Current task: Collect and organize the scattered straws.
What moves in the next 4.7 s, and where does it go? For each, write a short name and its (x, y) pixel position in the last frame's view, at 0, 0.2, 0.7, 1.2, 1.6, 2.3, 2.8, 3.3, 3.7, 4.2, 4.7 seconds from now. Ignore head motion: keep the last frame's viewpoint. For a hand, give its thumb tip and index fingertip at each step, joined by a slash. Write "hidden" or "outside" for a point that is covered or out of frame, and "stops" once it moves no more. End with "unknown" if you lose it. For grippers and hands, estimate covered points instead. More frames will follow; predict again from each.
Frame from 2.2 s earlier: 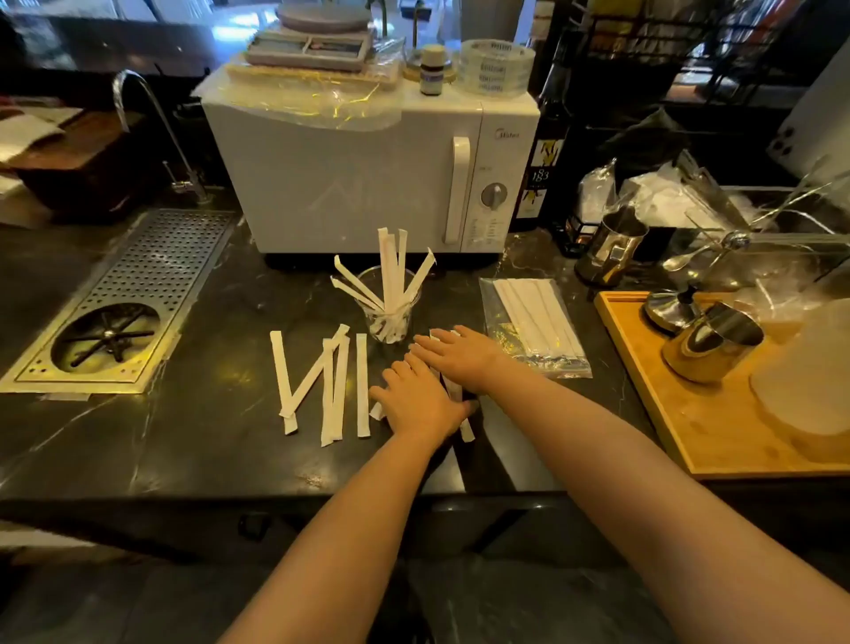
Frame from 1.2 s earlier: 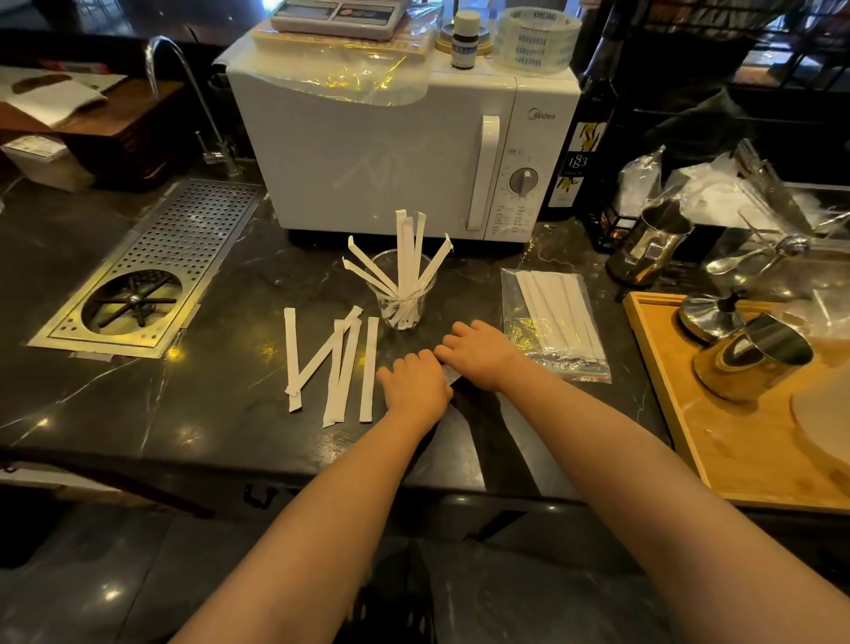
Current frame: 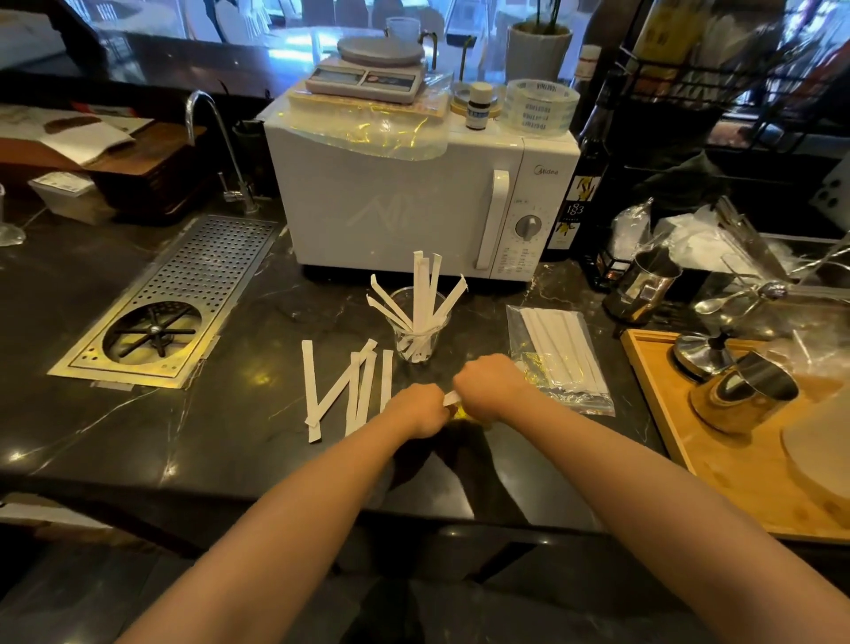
bunch of paper-wrapped straws: (450, 398) (418, 390) (299, 377) (254, 367) (250, 369) (253, 369) (270, 361) (279, 347) (304, 336) (296, 323) (308, 319)
bunch of paper-wrapped straws: (352, 388) (352, 388) (352, 388) (352, 388) (346, 404) (341, 402) (346, 389) (322, 353) hidden hidden hidden
left hand: (445, 408)/(434, 416) (423, 399)/(422, 414) (321, 366)/(324, 369) (276, 356)/(275, 378) (273, 358)/(266, 380) (275, 364)/(270, 379) (292, 357)/(283, 376) (321, 353)/(308, 363) (335, 365)/(332, 350) (327, 343)/(327, 328) (331, 339)/(325, 315)
right hand: (464, 387)/(469, 387) (418, 376)/(423, 372) (308, 361)/(267, 321) (309, 372)/(371, 338) (300, 386)/(373, 354) (322, 383)/(344, 362) (332, 390)/(349, 377) (315, 347)/(317, 343) (303, 339)/(308, 327) (272, 332)/(291, 304) (277, 319)/(284, 314)

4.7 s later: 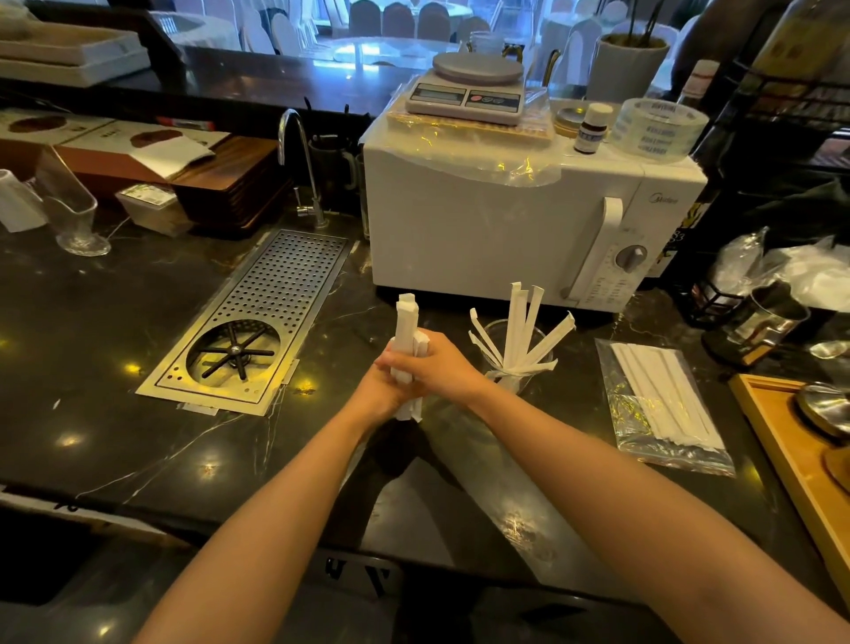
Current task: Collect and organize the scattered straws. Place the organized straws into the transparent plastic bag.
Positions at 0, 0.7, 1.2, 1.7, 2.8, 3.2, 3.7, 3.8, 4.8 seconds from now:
bunch of paper-wrapped straws: (408, 356) (413, 369) (474, 258) (538, 298) (519, 348) hidden hidden hidden hidden
left hand: (428, 376)/(417, 348) (431, 391)/(430, 360) (491, 271)/(491, 249) (545, 313)/(539, 296) (508, 303)/(519, 277) (506, 313)/(517, 265) (581, 273)/(583, 217) (606, 280)/(612, 221) (669, 465)/(650, 430)
right hand: (379, 355)/(381, 348) (383, 362)/(384, 362) (454, 217)/(445, 231) (529, 260)/(517, 254) (506, 307)/(495, 304) (504, 313)/(500, 287) (568, 276)/(578, 234) (597, 281)/(610, 237) (685, 463)/(698, 416)

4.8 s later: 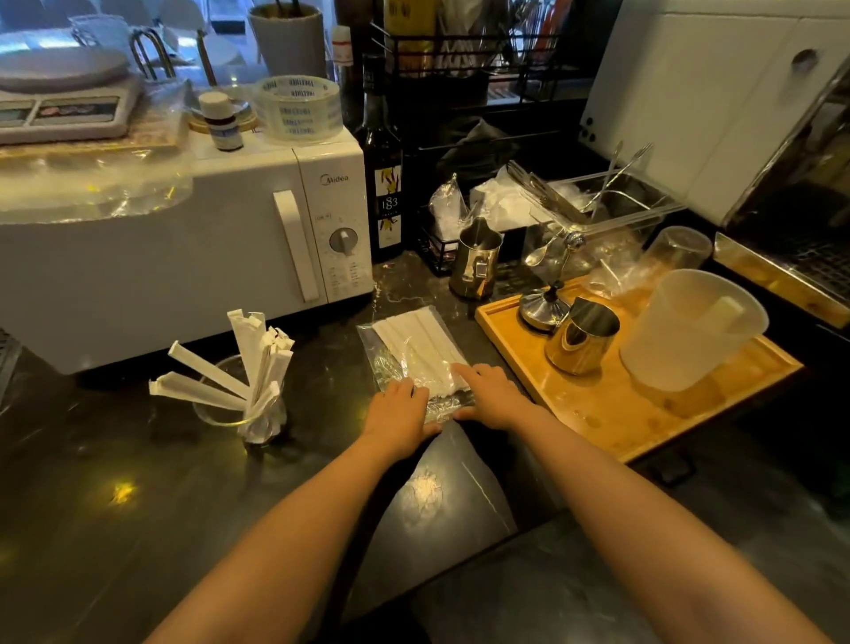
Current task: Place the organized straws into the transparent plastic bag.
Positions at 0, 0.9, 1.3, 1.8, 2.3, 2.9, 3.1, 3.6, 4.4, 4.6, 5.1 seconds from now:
clear plastic zip bag: (420, 364) (411, 357) (402, 376) (391, 411) (371, 462) (311, 540) (278, 543) (236, 562) (64, 610) (5, 640) outside
left hand: (439, 422)/(420, 395) (428, 379)/(423, 380) (425, 324)/(425, 345) (407, 336)/(413, 359) (375, 328)/(398, 394) (304, 369)/(311, 434) (271, 378)/(276, 450) (171, 494)/(133, 525) (105, 440)/(55, 458) (119, 434)/(70, 452) outside
right hand: (451, 413)/(453, 363) (449, 349)/(451, 333) (422, 313)/(432, 327) (400, 329)/(397, 357) (367, 348)/(366, 381) (291, 385)/(290, 437) (277, 384)/(252, 420) (303, 422)/(327, 437) (173, 398)/(116, 511) (105, 447)/(72, 510) (109, 389)/(37, 404)

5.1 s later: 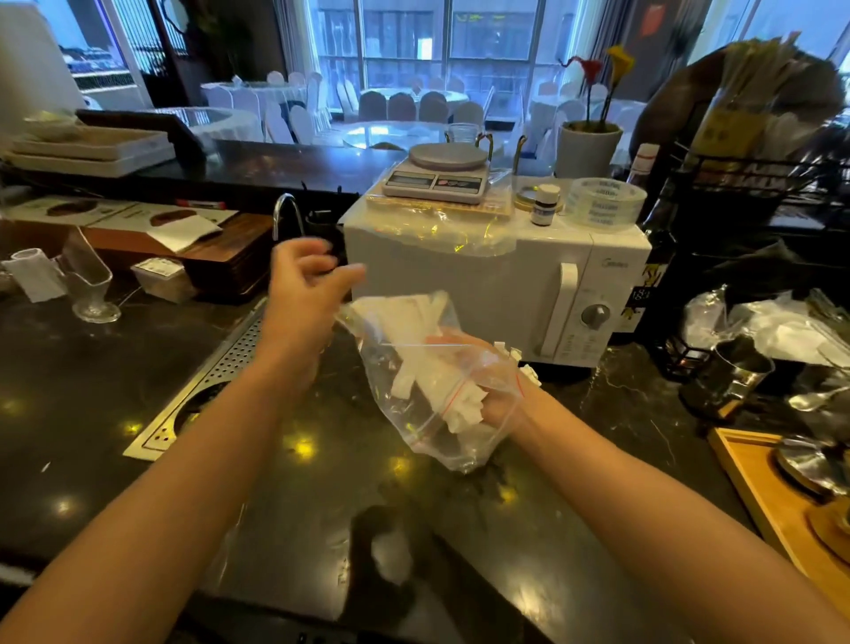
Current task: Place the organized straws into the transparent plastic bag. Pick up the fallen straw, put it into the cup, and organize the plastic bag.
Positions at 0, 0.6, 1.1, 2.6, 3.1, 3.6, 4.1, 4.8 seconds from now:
clear plastic zip bag: (428, 378) (482, 321) (503, 298) (492, 313) (490, 255) (422, 287) (334, 420) (315, 479)
pair of paper-wrapped straws: hidden hidden hidden (386, 467) (386, 467) (386, 467) (386, 467) (364, 470)
left hand: (363, 261)/(336, 236) (491, 300)/(504, 284) (507, 282)/(513, 251) (480, 312)/(493, 292) (451, 237)/(468, 239) (379, 260)/(388, 277) (300, 412)/(309, 428) (274, 463)/(285, 479)
right hand: (452, 365)/(446, 357) (494, 276)/(478, 262) (514, 270)/(506, 253) (503, 298)/(490, 283) (538, 231)/(519, 232) (466, 263)/(459, 279) (382, 367)/(369, 390) (387, 471)/(384, 459)

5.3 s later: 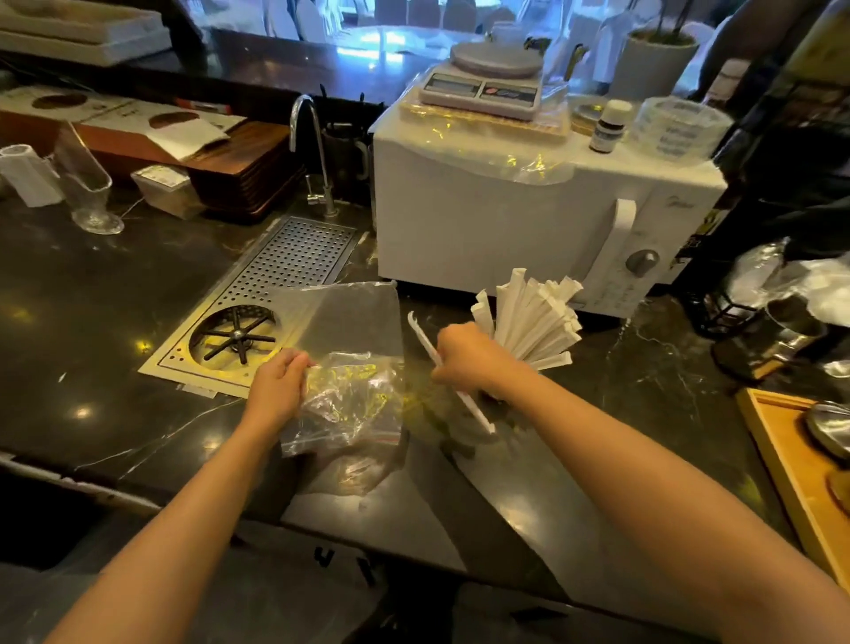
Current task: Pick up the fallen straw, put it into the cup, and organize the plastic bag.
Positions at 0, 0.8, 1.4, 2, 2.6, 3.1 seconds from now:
clear plastic zip bag: (341, 368) (387, 326) (436, 281) (618, 254) (710, 360) (674, 371)
pair of paper-wrapped straws: (449, 372) (525, 333) (518, 330) hidden hidden hidden
left hand: (306, 353)/(322, 362) (355, 312)/(370, 324) (400, 263)/(415, 280) (569, 218)/(565, 206) (690, 359)/(689, 309) (647, 393)/(630, 340)
right hand: (435, 372)/(445, 373) (517, 342)/(523, 327) (515, 337)/(527, 326) (682, 278)/(674, 303) (776, 354)/(768, 370) (721, 385)/(723, 366)

